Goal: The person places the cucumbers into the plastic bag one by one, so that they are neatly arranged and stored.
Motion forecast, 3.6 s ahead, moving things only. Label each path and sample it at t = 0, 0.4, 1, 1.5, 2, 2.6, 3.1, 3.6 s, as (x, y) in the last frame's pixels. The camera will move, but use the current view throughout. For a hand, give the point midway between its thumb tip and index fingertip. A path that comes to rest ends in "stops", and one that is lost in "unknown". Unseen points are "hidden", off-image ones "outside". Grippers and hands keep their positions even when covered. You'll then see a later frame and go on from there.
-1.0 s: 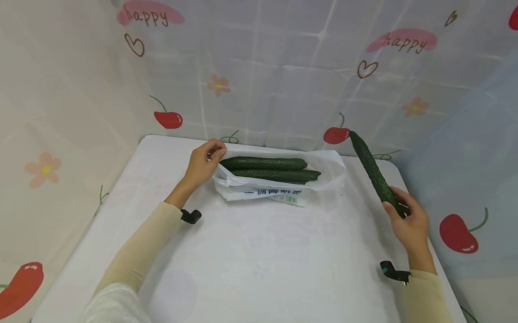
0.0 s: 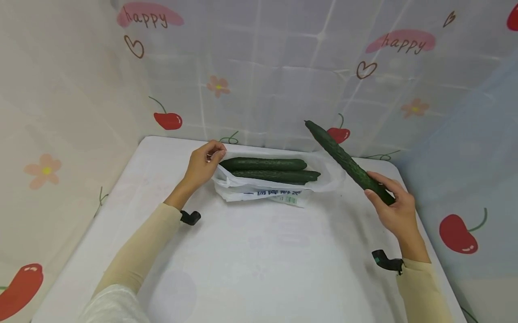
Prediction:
long dark green cucumber: (348, 163) (323, 169) (295, 178) (275, 176) (267, 174) (267, 174) (268, 177) (274, 187)
right hand: (370, 184) (350, 185) (321, 185) (299, 179) (287, 175) (293, 173) (298, 182) (299, 199)

